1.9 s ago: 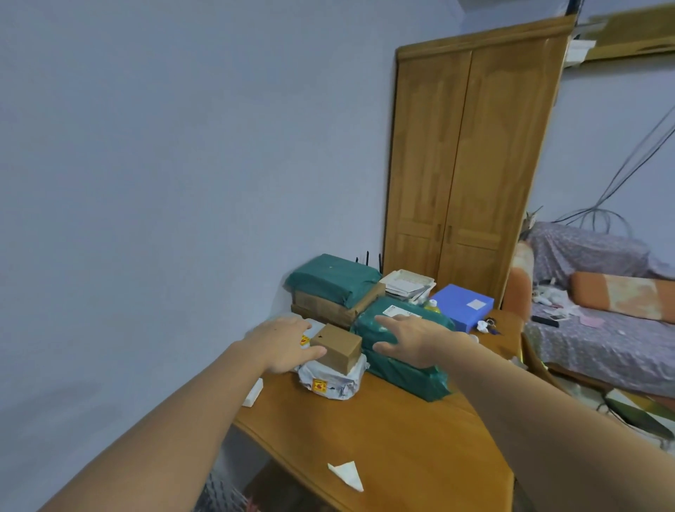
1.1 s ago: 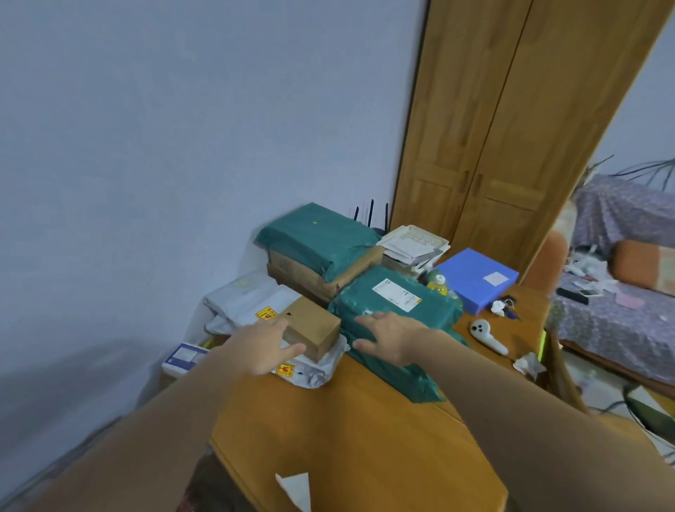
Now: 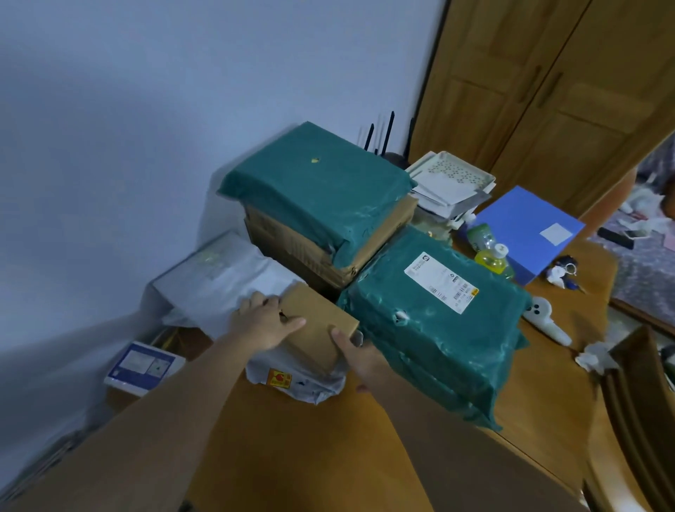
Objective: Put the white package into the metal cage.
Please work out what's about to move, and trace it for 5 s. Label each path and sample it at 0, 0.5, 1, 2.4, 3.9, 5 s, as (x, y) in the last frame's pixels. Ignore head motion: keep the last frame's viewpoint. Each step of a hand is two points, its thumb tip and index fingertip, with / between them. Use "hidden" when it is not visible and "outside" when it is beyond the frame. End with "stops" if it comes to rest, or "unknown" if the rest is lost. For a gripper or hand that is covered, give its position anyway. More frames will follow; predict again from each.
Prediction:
small brown cardboard box: (316, 327) (320, 326) (386, 289) hidden hidden outside
left hand: (305, 317)/(276, 302) (309, 314)/(280, 304) (369, 265)/(321, 255) unknown
right hand: (332, 327)/(354, 336) (340, 318)/(348, 331) (438, 253)/(428, 250) unknown

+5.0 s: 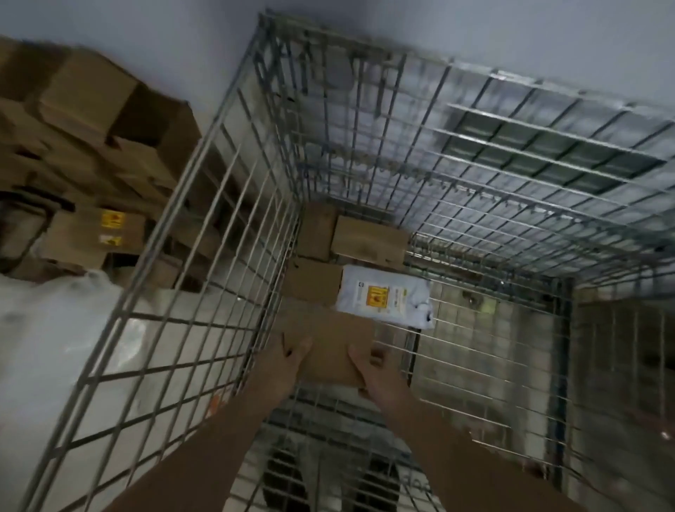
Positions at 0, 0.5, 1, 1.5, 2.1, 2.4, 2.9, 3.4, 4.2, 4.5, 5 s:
small brown cardboard box: (328, 346) (314, 326) (308, 320) stops
left hand: (310, 336)/(290, 329) (303, 316)/(285, 317) (295, 313)/(274, 310) (280, 342)/(278, 329) unknown
right hand: (351, 343)/(362, 346) (331, 331)/(333, 332) (322, 322)/(327, 326) (323, 311)/(340, 317) unknown

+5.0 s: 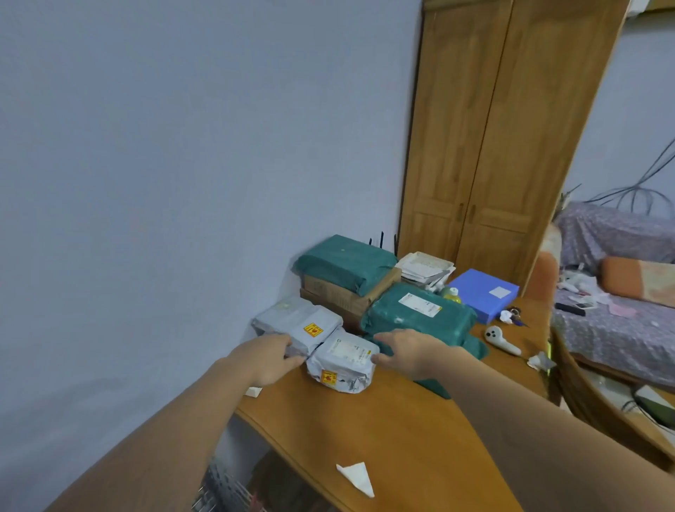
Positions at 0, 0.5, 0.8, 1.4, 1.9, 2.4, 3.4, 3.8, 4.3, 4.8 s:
bulky white mailer with shipping label: (344, 362) (344, 362) (347, 362) (349, 369) (363, 346) (361, 305) (205, 425) outside outside outside
left hand: (302, 356)/(290, 347) (328, 351)/(316, 350) (335, 345)/(316, 365) (332, 358)/(319, 362) (348, 344)/(336, 346) (340, 296)/(331, 301) (155, 433)/(135, 441) outside outside outside
right hand: (370, 353)/(376, 333) (371, 357)/(376, 357) (367, 360)/(380, 371) (354, 360)/(363, 373) (378, 344)/(384, 340) (386, 296)/(392, 310) (240, 401)/(247, 389) outside outside outside

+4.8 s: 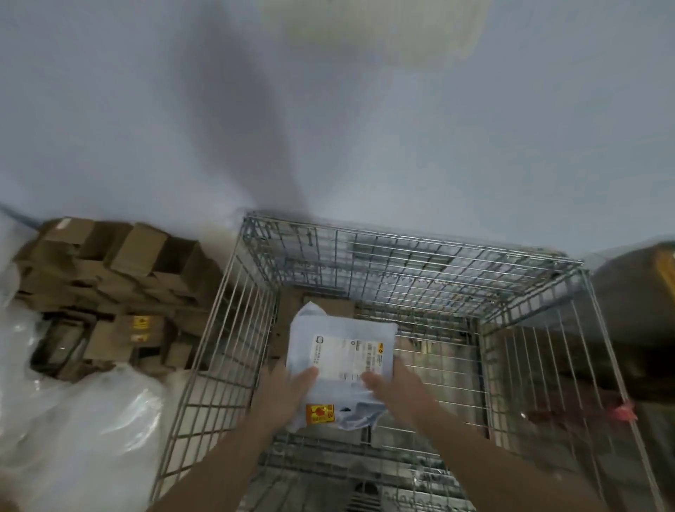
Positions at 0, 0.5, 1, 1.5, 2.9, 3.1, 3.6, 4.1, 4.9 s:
bulky white mailer with shipping label: (340, 365) (336, 403) (337, 392) stops
left hand: (318, 368)/(304, 369) (325, 405)/(308, 406) (317, 385)/(305, 384) (322, 384)/(312, 377) unknown
right hand: (362, 373)/(367, 371) (346, 407)/(352, 405) (351, 396)/(356, 392) (363, 371)/(376, 355) unknown

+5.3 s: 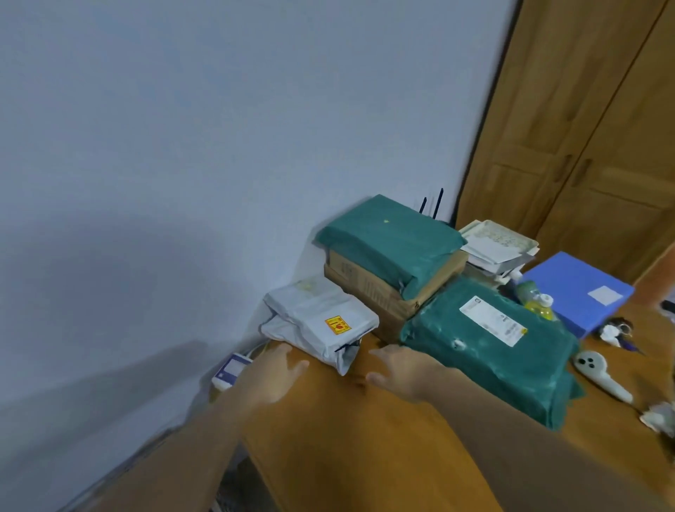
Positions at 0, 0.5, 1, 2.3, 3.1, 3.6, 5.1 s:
large flat white mailer with fragile sticker: (322, 312) (325, 311) (326, 312) (415, 438) outside hidden outside
left hand: (306, 360)/(290, 346) (289, 289)/(281, 309) (293, 295)/(287, 299) (272, 401)/(290, 424) unknown
right hand: (367, 373)/(370, 351) (358, 327)/(363, 348) (356, 315)/(355, 328) (580, 410)/(531, 418) outside unknown

